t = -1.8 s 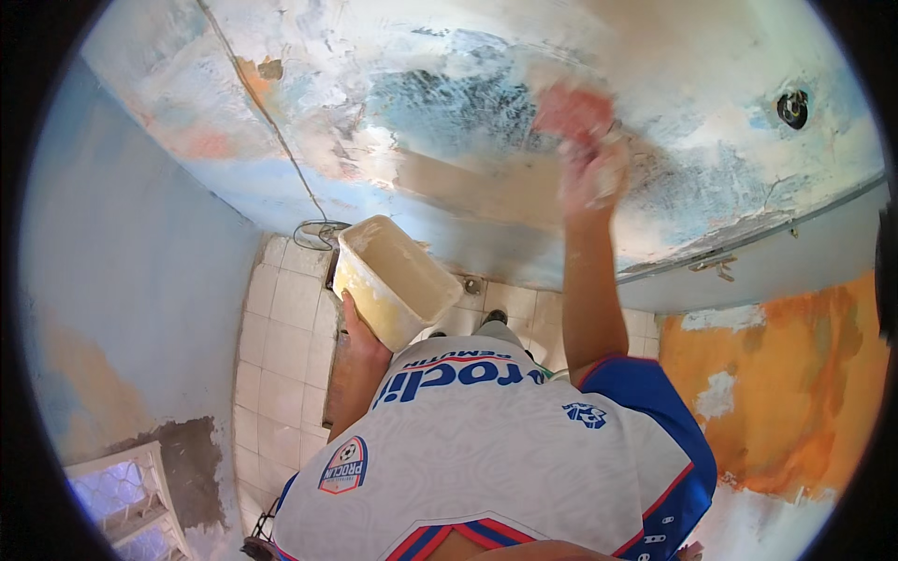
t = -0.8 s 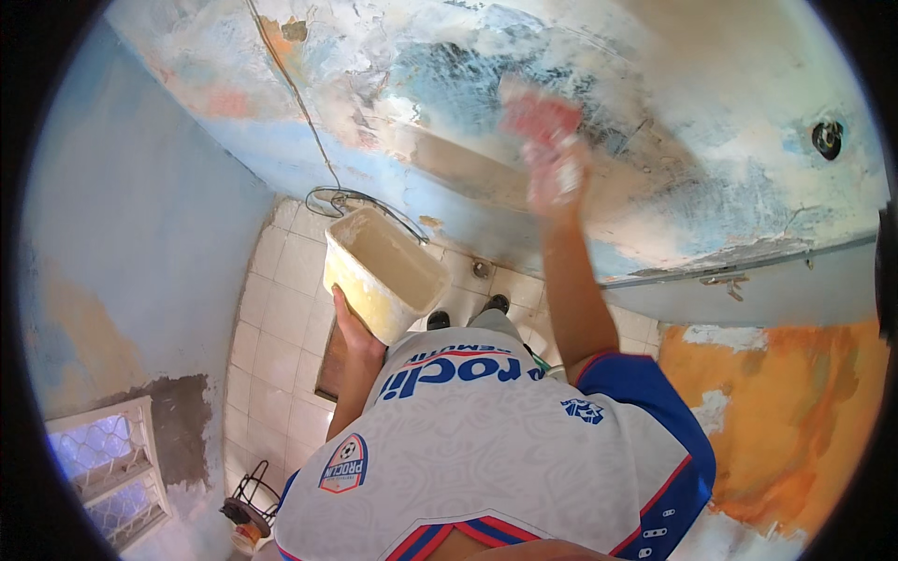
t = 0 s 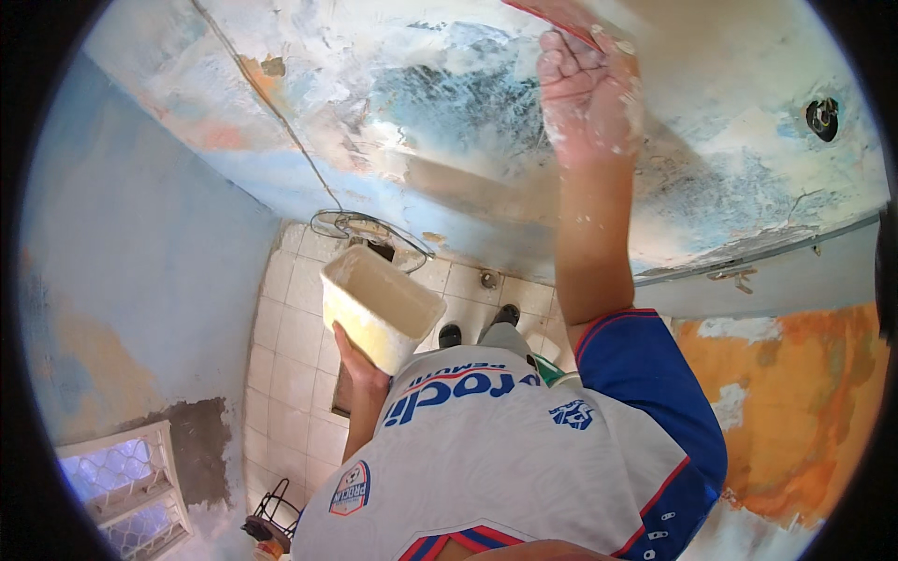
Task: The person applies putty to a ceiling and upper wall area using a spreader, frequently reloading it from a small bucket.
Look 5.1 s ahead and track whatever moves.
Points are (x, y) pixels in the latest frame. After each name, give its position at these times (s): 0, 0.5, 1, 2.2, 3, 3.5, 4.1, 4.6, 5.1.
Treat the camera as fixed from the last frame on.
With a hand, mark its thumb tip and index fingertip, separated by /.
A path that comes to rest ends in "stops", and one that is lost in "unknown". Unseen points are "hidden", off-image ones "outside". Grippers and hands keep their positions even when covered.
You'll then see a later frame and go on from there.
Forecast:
cream rectangular putty tub: (379, 306) (402, 261) (428, 285) (422, 348) (378, 278) (367, 250) (366, 253) (403, 239) (478, 246)
red putty spreader: (558, 20) (535, 212) (512, 295) (460, 379) (376, 310) (365, 274) (359, 269) (481, 247) (612, 266)
left hand: (334, 326)/(358, 302) (344, 275)/(374, 249) (346, 283)/(383, 238) (358, 347)/(392, 300) (318, 279)/(361, 240) (313, 249)/(360, 214) (297, 250)/(337, 207) (342, 238)/(379, 218) (428, 239)/(460, 230)
right hand: (607, 42)/(587, 31) (583, 213)/(579, 199) (547, 319)/(569, 271) (482, 392)/(470, 377) (393, 335)/(380, 298) (380, 298)/(389, 263) (380, 297)/(389, 271) (510, 272)/(517, 241) (614, 291)/(615, 267)

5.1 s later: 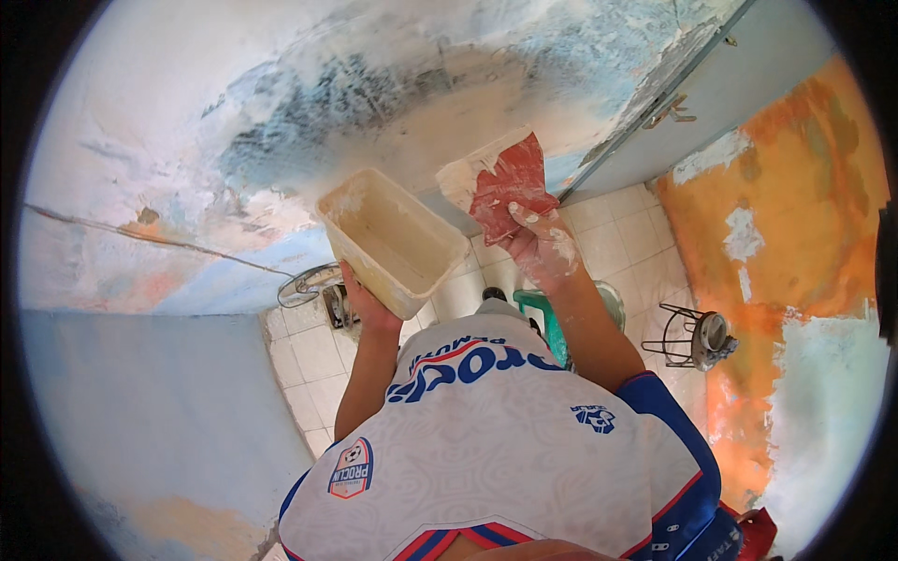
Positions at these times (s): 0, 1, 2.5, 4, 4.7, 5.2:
cream rectangular putty tub: (391, 241) (412, 252) (423, 251) (375, 255) (389, 251) (398, 247)
red putty spreader: (500, 182) (655, 95) (561, 162) (541, 155) (548, 161) (571, 65)
left hand: (344, 263)/(369, 238) (382, 272)/(408, 243) (395, 275)/(412, 244) (343, 279)/(363, 253) (356, 275)/(373, 248) (364, 270)/(382, 244)
right hand: (515, 203)/(506, 181) (657, 106)/(658, 97) (569, 161)/(563, 154) (546, 145)/(543, 154) (559, 149)/(547, 153) (597, 65)/(583, 64)

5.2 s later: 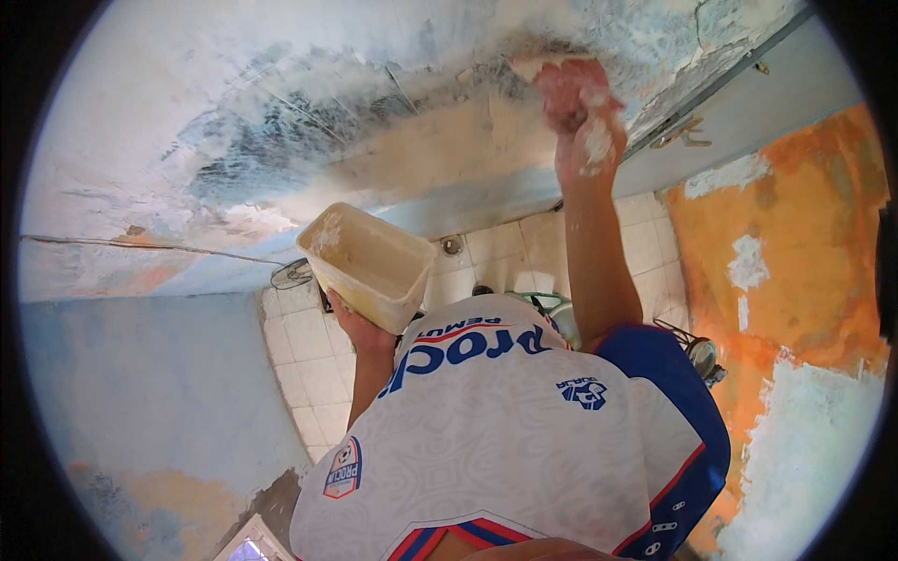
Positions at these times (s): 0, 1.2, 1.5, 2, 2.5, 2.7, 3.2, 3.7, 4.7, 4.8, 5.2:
cream rectangular putty tub: (366, 266) (389, 275) (395, 278) (373, 281) (356, 286) (344, 286) (346, 277) (339, 276) (342, 286) (342, 286) (350, 286)
red putty spreader: (564, 84) (509, 90) (571, 99) (547, 63) (526, 155) (510, 72) (520, 142) (531, 150) (499, 114) (504, 83) (516, 188)
left hand: (331, 291)/(351, 261) (352, 302)/(371, 271) (357, 305)/(375, 272) (335, 309)/(355, 278) (319, 310)/(341, 282) (310, 310)/(330, 283) (311, 299)/(329, 273) (304, 298)/(323, 271) unknown
right hand: (597, 89)/(581, 83) (531, 72)/(521, 75) (597, 114)/(584, 94) (575, 52)/(569, 48) (539, 146)/(531, 147) (548, 53)/(535, 47) (538, 132)/(527, 133) (554, 144)/(536, 146) (530, 103)/(521, 101) (539, 72)/(529, 73) (519, 177)/(512, 183)

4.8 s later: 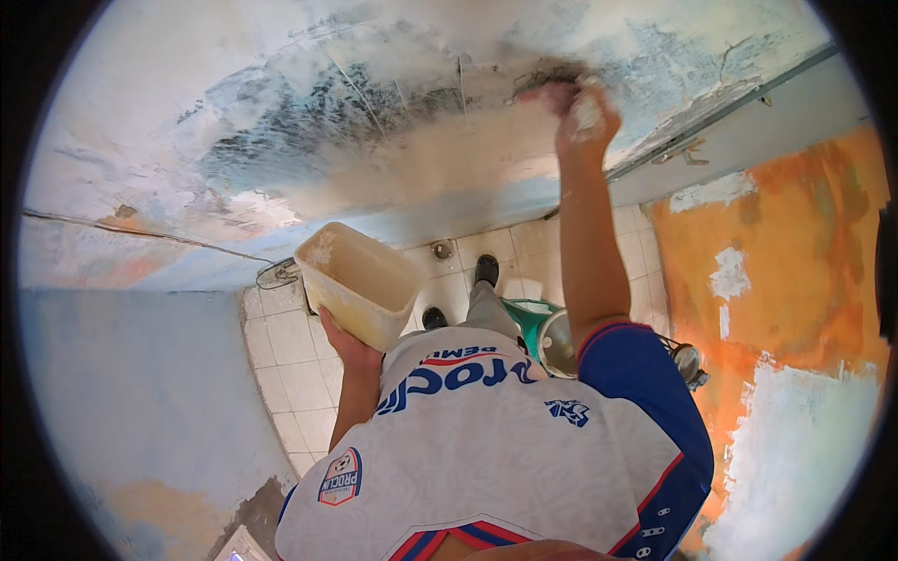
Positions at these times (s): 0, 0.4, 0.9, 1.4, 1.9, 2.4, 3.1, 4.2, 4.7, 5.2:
cream rectangular putty tub: (358, 285) (366, 284) (368, 284) (368, 305) (381, 288) (368, 312) (375, 304) (374, 312) (370, 301) (362, 309)
red putty spreader: (553, 93) (535, 195) (609, 74) (522, 185) (603, 120) (526, 167) (521, 202) (518, 147) (544, 169) (522, 139)
left hand: (321, 307)/(342, 279) (325, 307)/(346, 281) (332, 305)/(352, 280) (335, 327)/(354, 303) (342, 308)/(363, 285) (333, 330)/(350, 307) (337, 325)/(356, 300) (332, 331)/(352, 309) (332, 321)/(352, 297) (326, 330)/(345, 307)
right hand: (588, 87)/(577, 86) (539, 184)/(531, 190) (654, 90)/(640, 88) (535, 179)/(524, 184) (623, 131)/(608, 124) (541, 167)/(537, 164) (536, 191)/(523, 195) (538, 140)/(529, 139) (564, 173)/(550, 172) (544, 126)/(538, 132)

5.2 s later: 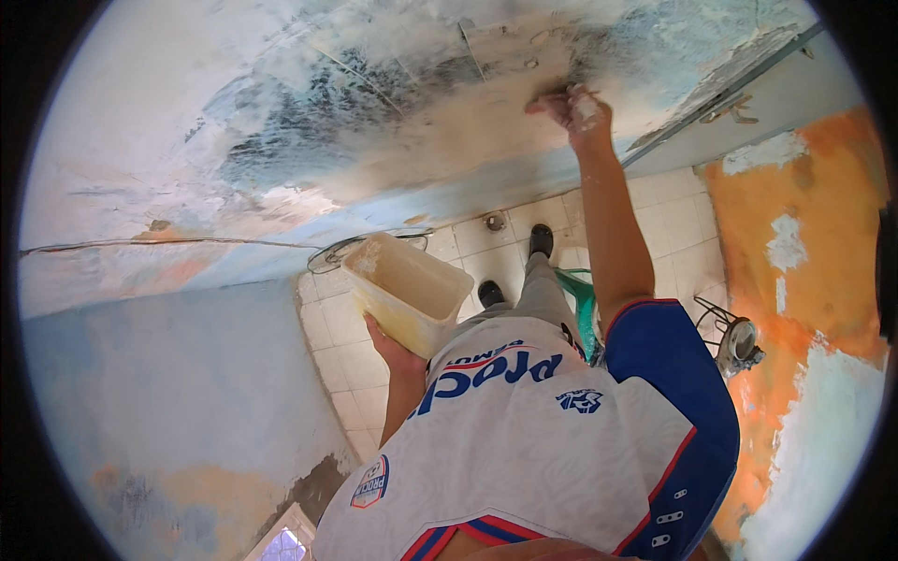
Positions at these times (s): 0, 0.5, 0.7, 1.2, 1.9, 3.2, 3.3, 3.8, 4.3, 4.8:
cream rectangular putty tub: (404, 293) (419, 289) (413, 296) (418, 281) (427, 277) (435, 268) (426, 272) (433, 274) (427, 300) (420, 305)
red putty spreader: (553, 104) (569, 158) (551, 148) (609, 73) (670, 5) (600, 162) (596, 143) (691, 36) (594, 58) (576, 162)
left hand: (369, 317)/(387, 291) (380, 314)/(398, 290) (373, 320)/(392, 296) (378, 304)/(398, 279) (387, 297)/(407, 272) (402, 284)/(428, 259) (396, 286)/(422, 261) (396, 294)/(423, 270) (388, 321)/(414, 296) (383, 328)/(405, 303)
right hand: (574, 87)/(569, 94) (583, 151)/(572, 155) (561, 143)/(551, 146) (635, 96)/(626, 88) (721, 24)/(694, 11) (619, 155)/(605, 155) (614, 138)/(600, 138) (730, 76)/(708, 63) (637, 53)/(619, 52) (600, 155)/(584, 153)

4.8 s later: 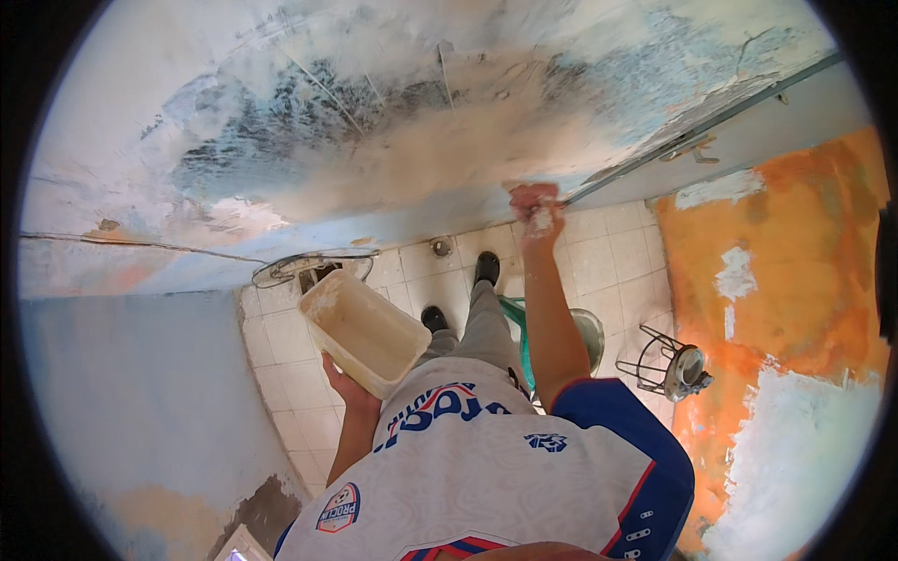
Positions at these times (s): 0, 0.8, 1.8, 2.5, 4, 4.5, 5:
cream rectangular putty tub: (363, 332) (363, 306) (382, 308) (381, 295) (372, 302) (386, 290) (376, 296)
red putty spreader: (530, 195) (616, 91) (542, 187) (663, 56) (588, 135) (602, 169) (582, 131)
left hand: (325, 354)/(348, 329) (323, 329)/(346, 304) (332, 328)/(357, 306) (333, 314)/(356, 292) (325, 316)/(351, 295) (340, 300)/(365, 279) (333, 306)/(360, 287)
right hand: (555, 189)/(540, 186) (648, 130)/(622, 116) (575, 188)/(547, 190) (698, 90)/(686, 87) (617, 134)/(602, 138) (622, 169)/(601, 174) (609, 129)/(601, 130)

